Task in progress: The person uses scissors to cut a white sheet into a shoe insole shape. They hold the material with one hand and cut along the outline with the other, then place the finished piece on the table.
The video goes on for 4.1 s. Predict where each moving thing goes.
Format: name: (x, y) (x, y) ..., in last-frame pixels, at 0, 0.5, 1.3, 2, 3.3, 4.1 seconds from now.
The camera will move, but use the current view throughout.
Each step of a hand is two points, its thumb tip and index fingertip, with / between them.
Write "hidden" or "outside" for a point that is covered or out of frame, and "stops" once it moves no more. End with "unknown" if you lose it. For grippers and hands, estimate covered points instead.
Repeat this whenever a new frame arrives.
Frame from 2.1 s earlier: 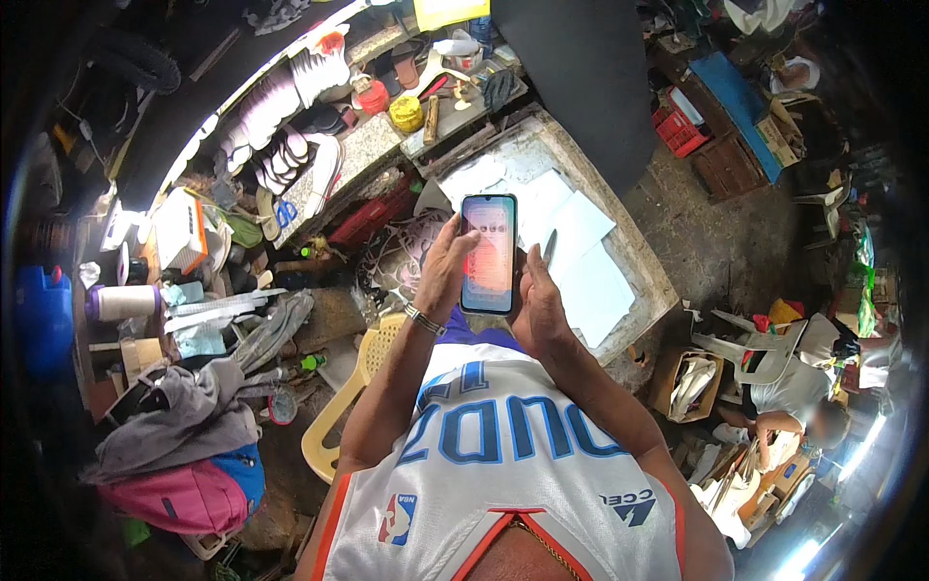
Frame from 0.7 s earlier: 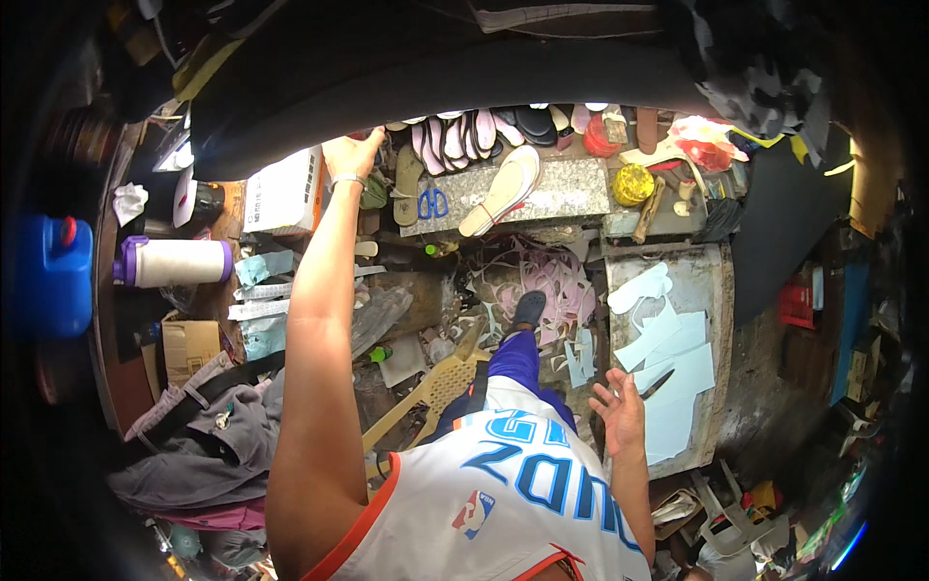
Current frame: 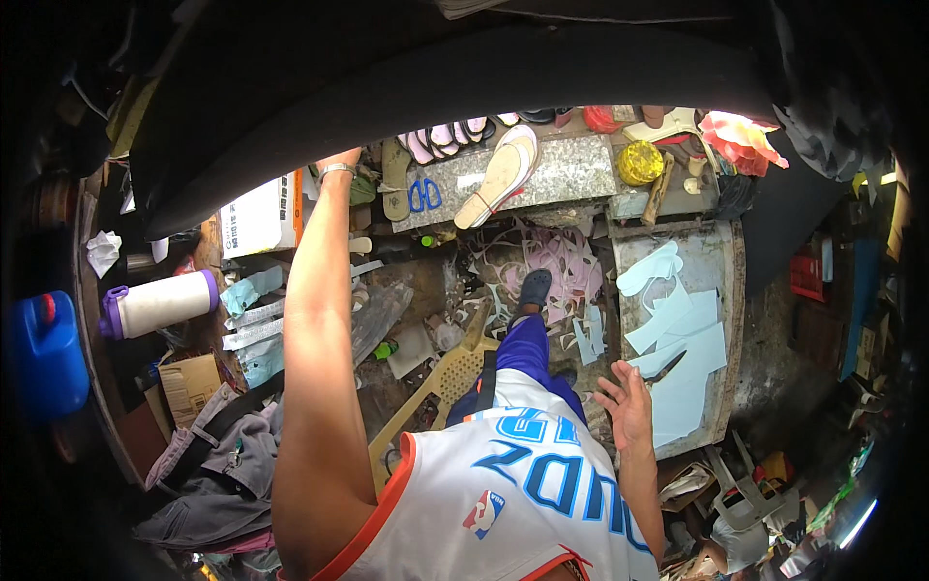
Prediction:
left hand: (362, 118)/(336, 108) (358, 119)/(333, 113) (369, 124)/(332, 119) (523, 373)/(530, 351) (536, 334)/(533, 319) (540, 317)/(542, 313)
right hand: (638, 370)/(619, 364) (637, 363)/(617, 358) (625, 368)/(610, 361) (557, 434)/(556, 435) (557, 387)/(546, 385) (563, 384)/(557, 380)

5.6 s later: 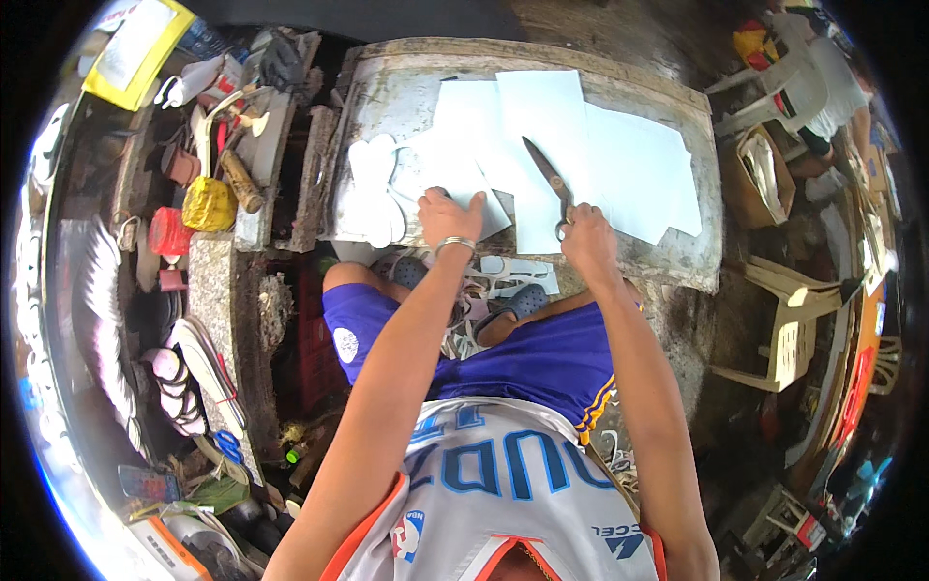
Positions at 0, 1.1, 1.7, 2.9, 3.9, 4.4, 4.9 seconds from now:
large metal scissors: (557, 186) (538, 312) (499, 338) (501, 346) (507, 356) (505, 356) (506, 346)
white sheet for an insole: (462, 186) (453, 207) (453, 256) (462, 284) (461, 276) (460, 287) (462, 288)
left hand: (479, 196)/(441, 196) (453, 213)/(435, 164) (444, 252)/(422, 197) (458, 300)/(430, 228) (462, 283)/(432, 213) (468, 302)/(420, 216) (469, 306)/(418, 218)
right hand: (568, 229)/(580, 217) (507, 364)/(512, 353) (488, 402)/(496, 370) (469, 395)/(499, 370) (476, 406)/(498, 377) (476, 404)/(489, 361) (472, 401)/(492, 375)

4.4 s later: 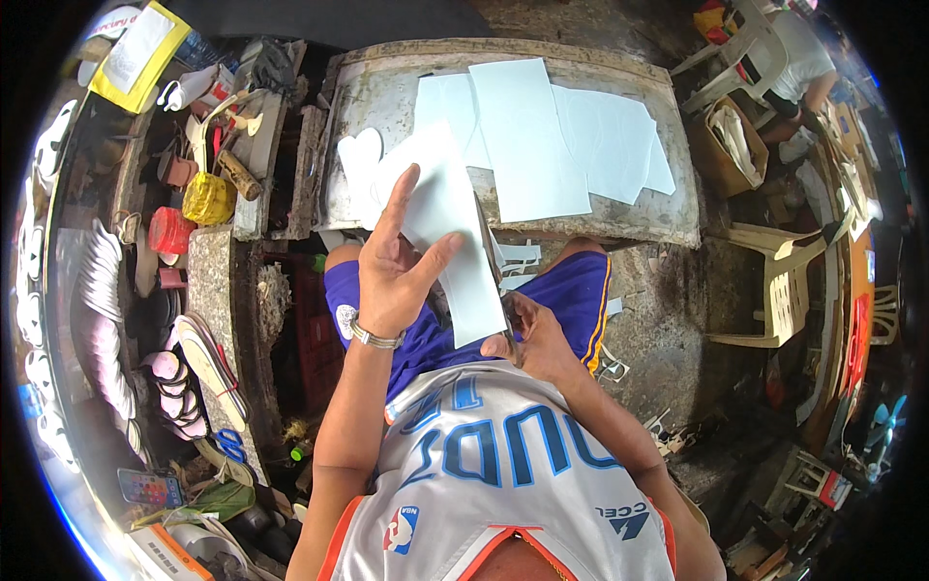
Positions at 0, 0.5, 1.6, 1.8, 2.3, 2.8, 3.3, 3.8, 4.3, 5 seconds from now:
large metal scissors: (499, 295) (498, 286) (495, 284) (495, 283) (494, 275) (496, 275) (494, 278) (496, 271) (499, 269) (506, 278)
white sheet for an insole: (450, 228) (452, 228) (448, 227) (448, 226) (443, 226) (439, 227) (430, 217) (444, 237) (441, 239) (431, 240)
left hand: (458, 243)/(410, 171) (460, 246)/(408, 173) (437, 241)/(398, 191) (439, 242)/(398, 190) (437, 247)/(397, 192) (434, 246)/(397, 187) (423, 235)/(383, 178) (438, 250)/(406, 195) (436, 256)/(407, 196) (424, 260)/(412, 209)
right hand: (476, 350)/(485, 316) (473, 350)/(489, 328) (473, 341)/(484, 307) (472, 340)/(491, 312) (474, 345)/(503, 325) (479, 347)/(507, 329) (484, 348)/(509, 335) (478, 342)/(501, 315) (481, 343)/(513, 320) (496, 347)/(523, 330)

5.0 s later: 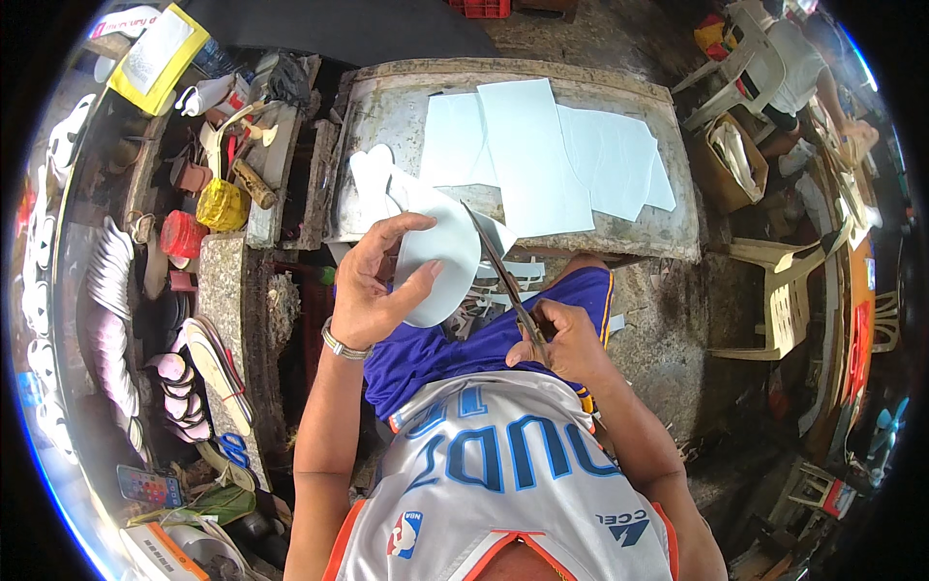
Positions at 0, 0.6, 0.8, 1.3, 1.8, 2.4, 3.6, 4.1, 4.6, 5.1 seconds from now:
large metal scissors: (512, 290) (513, 295) (513, 298) (503, 299) (484, 292) (480, 290) (454, 305) (452, 289) (459, 292) (466, 296)
white sheet for an insole: (443, 251) (430, 252) (427, 253) (416, 256) (415, 270) (413, 275) (382, 274) (385, 273) (389, 273) (391, 267)
left hand: (436, 271)/(426, 222) (418, 274)/(417, 227) (413, 275)/(413, 230) (404, 277)/(406, 234) (402, 291)/(407, 251) (397, 294)/(401, 260) (392, 282)/(386, 263) (401, 279)/(385, 260) (408, 282)/(393, 263) (412, 280)/(394, 258)
right hand: (503, 356)/(529, 340) (509, 358)/(538, 346) (512, 358)/(540, 347) (504, 371)/(536, 350) (485, 358)/(510, 334) (480, 359)/(509, 336) (452, 359)/(478, 353) (444, 355)/(462, 337) (452, 363)/(470, 336) (458, 364)/(483, 340)

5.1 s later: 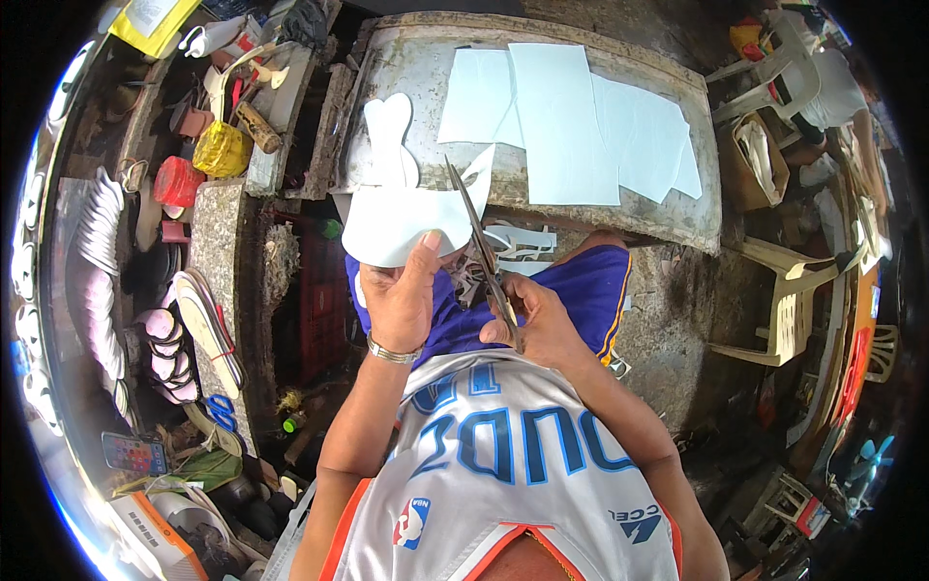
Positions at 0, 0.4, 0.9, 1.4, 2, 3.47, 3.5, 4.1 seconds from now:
large metal scissors: (486, 261) (497, 269) (506, 278) (510, 277) (503, 289) (502, 281) (502, 280) (502, 271)
white sheet for an insole: (406, 222) (411, 218) (413, 209) (416, 199) (415, 183) (447, 204) (447, 203) (468, 217)
left hand: (429, 238)/(411, 212) (436, 239)/(417, 206) (442, 243)/(425, 202) (442, 243)/(431, 195) (431, 198)/(412, 156) (468, 235)/(446, 170) (468, 233)/(446, 169) (461, 207)/(460, 179)
right hand: (472, 336)/(499, 311) (484, 342)/(517, 321) (495, 350)/(528, 328) (501, 350)/(536, 335) (499, 360)/(527, 340) (490, 354)/(521, 341) (490, 354)/(521, 341) (487, 348)/(502, 329)

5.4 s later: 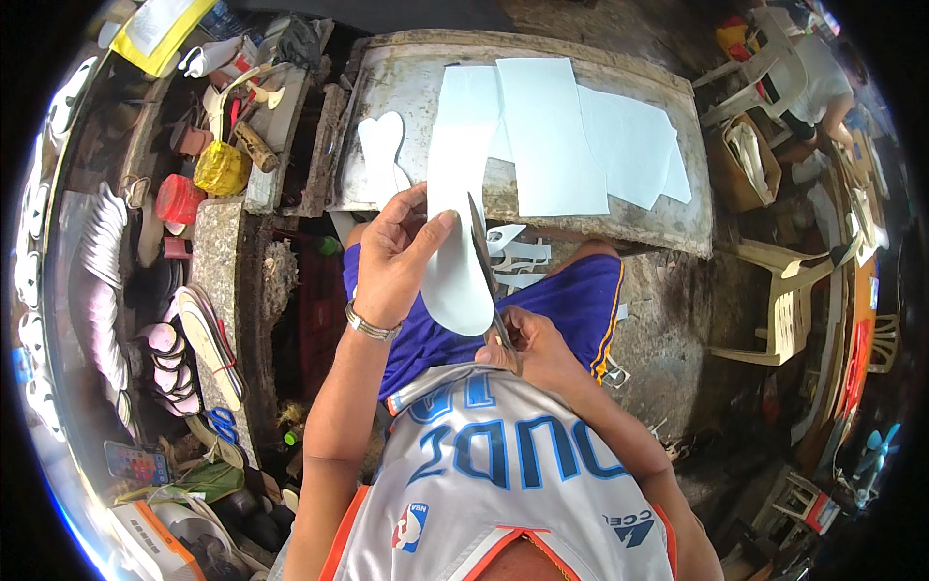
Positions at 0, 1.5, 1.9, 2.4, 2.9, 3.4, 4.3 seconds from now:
large metal scissors: (489, 283) (489, 236) (492, 237) (495, 239) (496, 253) (501, 271) (514, 284)
white sheet for an insole: (457, 225) (478, 264) (485, 279) (488, 285) (482, 291) (472, 291) (447, 276)
left hand: (450, 219)/(439, 187) (465, 238)/(450, 210) (463, 230)/(452, 202) (466, 243)/(459, 218) (466, 250)/(460, 225) (465, 256)/(461, 228) (441, 266)/(450, 238)
right hand: (474, 359)/(495, 344) (479, 350)/(483, 312) (488, 333)/(483, 309) (506, 310)/(496, 310) (486, 332)/(497, 312) (490, 333)/(501, 318) (507, 347)/(538, 342)

